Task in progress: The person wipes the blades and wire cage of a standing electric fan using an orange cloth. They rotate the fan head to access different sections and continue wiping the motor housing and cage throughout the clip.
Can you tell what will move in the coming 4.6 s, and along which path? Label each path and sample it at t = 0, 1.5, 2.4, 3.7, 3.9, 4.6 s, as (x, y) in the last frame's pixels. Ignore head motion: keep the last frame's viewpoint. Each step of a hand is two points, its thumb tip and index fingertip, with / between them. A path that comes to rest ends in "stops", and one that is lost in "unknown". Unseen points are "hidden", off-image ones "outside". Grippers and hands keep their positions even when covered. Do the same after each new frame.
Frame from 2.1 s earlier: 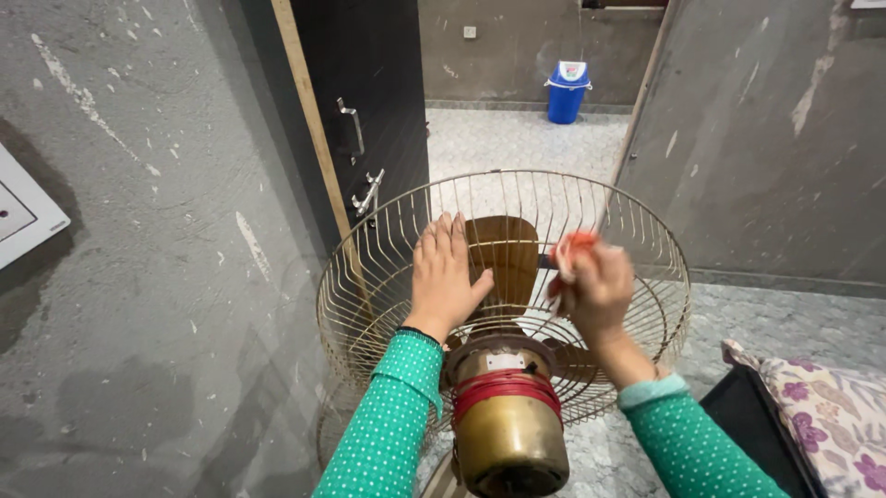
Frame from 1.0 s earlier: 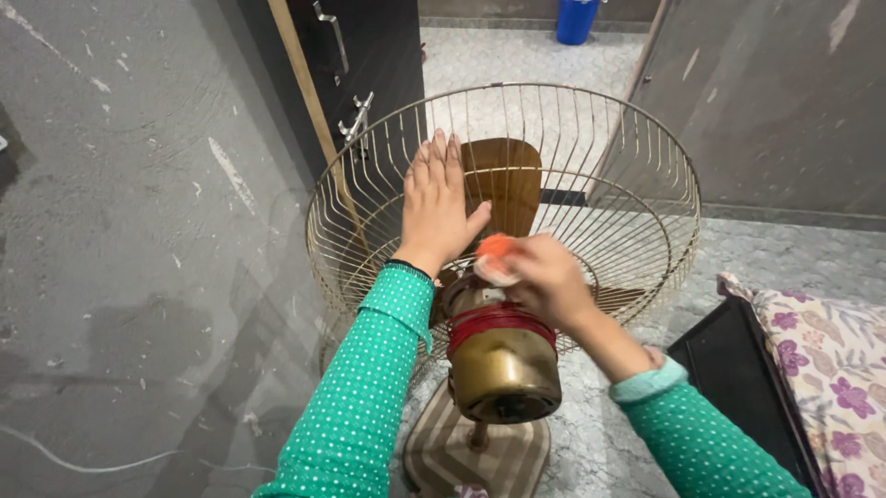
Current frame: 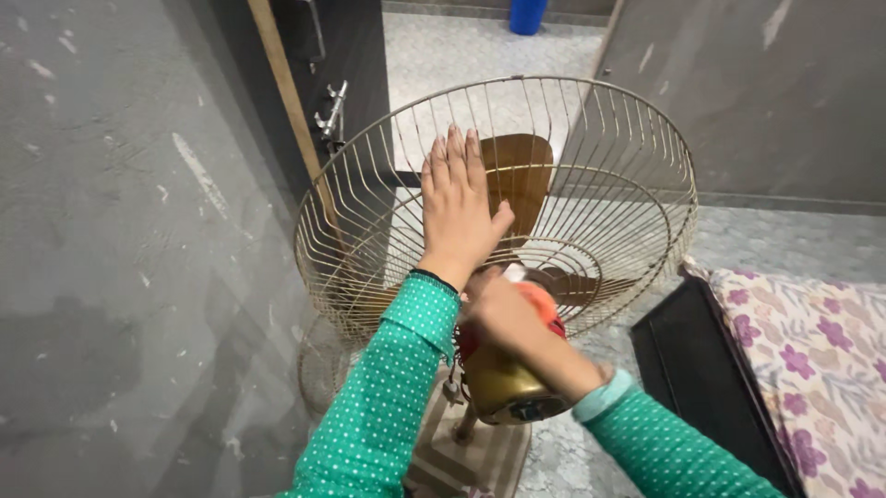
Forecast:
orange and white cloth: (533, 296) (559, 329) (542, 293) (569, 275) (563, 273) (574, 294)
standing fan with wire cage: (498, 260) (506, 267) (515, 266) (491, 275) stops
left hand: (507, 206)/(465, 132) (548, 351)/(525, 295) (543, 338)/(523, 296) (543, 359)/(536, 311) (542, 359)/(536, 313) (538, 365)/(536, 315)
right hand: (471, 309)/(475, 303) (552, 326)/(542, 314) (544, 283)/(548, 279) (566, 269)/(574, 266) (562, 272)/(570, 273) (581, 279)/(589, 274)

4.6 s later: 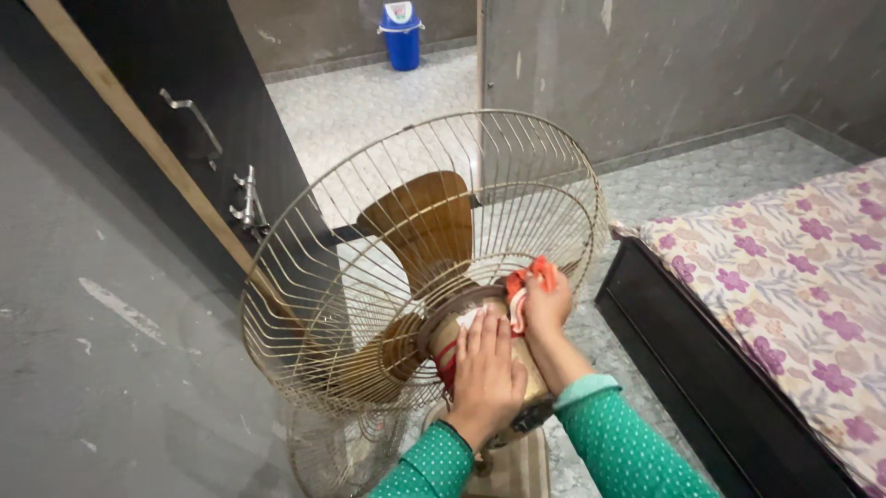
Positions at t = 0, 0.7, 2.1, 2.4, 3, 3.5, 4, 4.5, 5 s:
orange and white cloth: (527, 285) (470, 275) (474, 280) (482, 276) (497, 273) (481, 280) (474, 275) (468, 285) (503, 268)
left hand: (518, 361)/(501, 316) (519, 360)/(504, 330) (518, 367)/(485, 320) (509, 363)/(456, 317) (473, 348)/(436, 314) (445, 345)/(415, 320) (437, 354)/(418, 317) (424, 360)/(419, 316) (430, 366)/(417, 314)
right hand: (529, 269)/(534, 262) (476, 288)/(477, 272) (474, 285)/(475, 269) (480, 279)/(489, 264) (493, 278)/(501, 264) (481, 280)/(484, 271) (479, 281)/(483, 270) (471, 291)/(477, 278) (497, 271)/(509, 262)

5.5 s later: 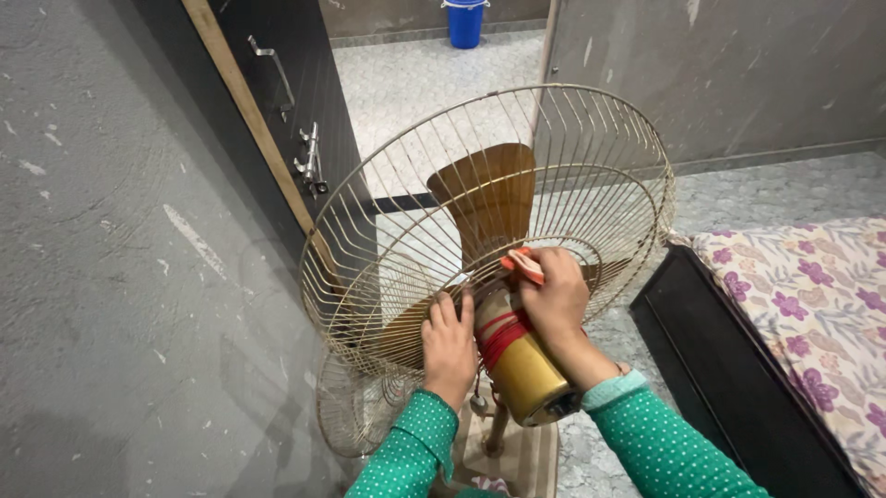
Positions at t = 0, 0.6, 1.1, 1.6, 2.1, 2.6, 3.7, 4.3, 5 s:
orange and white cloth: (522, 264) (544, 254) (538, 255) (566, 256) (521, 257) (487, 282) (493, 272) (520, 257) (552, 252)
right hand: (523, 272)/(528, 258) (541, 264)/(551, 249) (531, 265)/(543, 255) (558, 258)/(574, 253) (522, 274)/(531, 256) (498, 293)/(494, 278) (506, 286)/(501, 265) (525, 267)/(530, 252) (547, 254)/(559, 249)

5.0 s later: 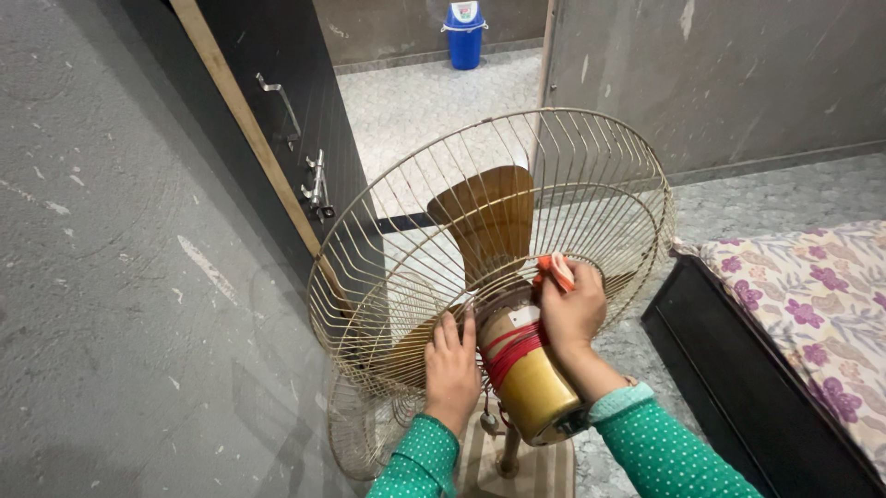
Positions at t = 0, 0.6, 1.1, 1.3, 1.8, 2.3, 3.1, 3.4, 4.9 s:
orange and white cloth: (554, 270) (553, 271) (560, 268) (514, 277) (565, 274) (567, 275) (588, 304) (543, 273) (573, 317)
standing fan with wire cage: (497, 285) (495, 284) (496, 282) (491, 281) (497, 280) (497, 285) (504, 282) (495, 279) (522, 276)
left hand: (470, 359)/(463, 306) (469, 357)/(463, 308) (473, 363)/(462, 307) (475, 369)/(462, 308) (469, 361)/(463, 305) (473, 362)/(463, 307) (472, 361)/(465, 307) (498, 342)/(475, 304) (577, 321)/(555, 283)
right hand: (549, 272)/(561, 267) (545, 275)/(558, 268) (554, 272)/(566, 266) (520, 287)/(523, 273) (563, 274)/(566, 267) (557, 281)/(568, 277) (581, 295)/(585, 289) (536, 277)/(544, 273) (577, 326)/(582, 314)

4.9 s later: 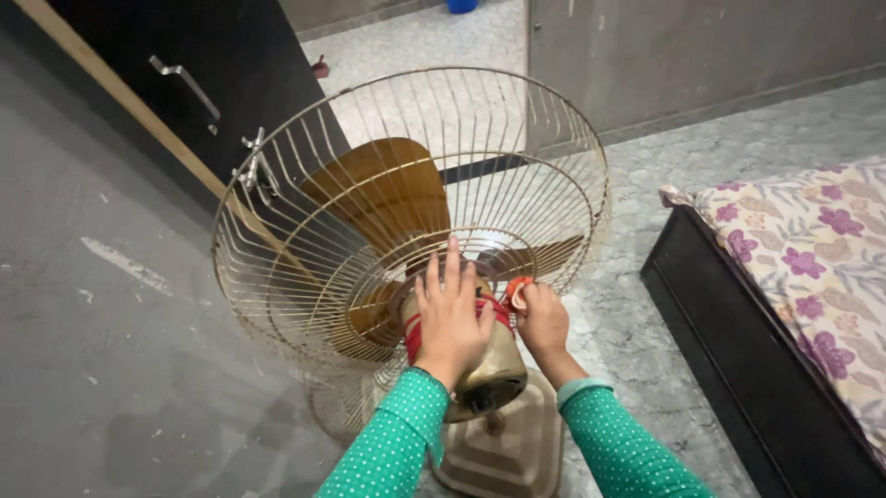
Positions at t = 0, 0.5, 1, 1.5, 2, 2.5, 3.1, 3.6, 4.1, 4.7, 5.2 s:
orange and white cloth: (515, 293) (507, 258) (501, 269) (510, 274) (466, 229) (549, 259) (339, 248) (538, 240) (363, 258) (503, 217) (434, 230)
standing fan with wire cage: (432, 260) (431, 258) (426, 263) (419, 265) (409, 265) (400, 275) (405, 268) (402, 270) (408, 274) (397, 270) (397, 269)
left hand: (490, 306)/(469, 265) (492, 308)/(471, 272) (492, 308)/(472, 274) (490, 296)/(468, 266) (489, 301)/(456, 243) (492, 301)/(450, 245) (481, 322)/(448, 280) (473, 317)/(433, 263) (477, 326)/(433, 269) (460, 312)/(413, 266) (464, 320)/(420, 267)
right hand: (521, 302)/(524, 290) (508, 269)/(514, 251) (502, 272)/(505, 258) (512, 283)/(516, 272) (469, 238)/(473, 225) (551, 242)/(564, 238) (354, 262)/(344, 250) (544, 252)/(539, 233) (367, 271)/(362, 265) (501, 223)/(508, 217) (427, 251)/(424, 239)

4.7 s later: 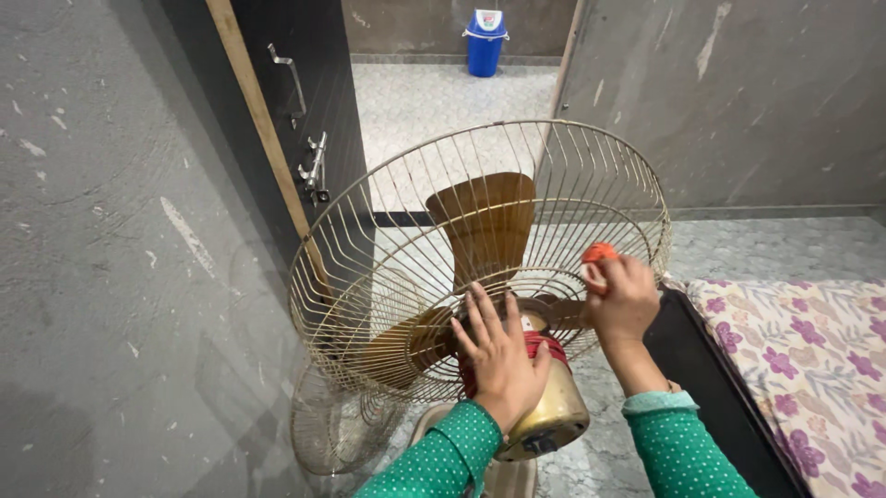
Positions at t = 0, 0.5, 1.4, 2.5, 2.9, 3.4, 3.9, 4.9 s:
orange and white cloth: (597, 261) (550, 261) (601, 324) (563, 357) (611, 292) (548, 362) (620, 304) (616, 320)
standing fan with wire cage: (486, 293) (483, 293) (489, 298) (511, 295) (511, 294) (517, 290) stops
left hand: (545, 344)/(503, 292) (544, 353)/(507, 294) (563, 346)/(547, 280) (564, 335)/(557, 275) stops
right hand: (593, 267)/(603, 262) (537, 279)/(539, 268) (597, 321)/(605, 309) (568, 359)/(572, 345) (606, 296)/(619, 285) (549, 372)/(552, 359) (631, 294)/(635, 291) (632, 313)/(638, 310)

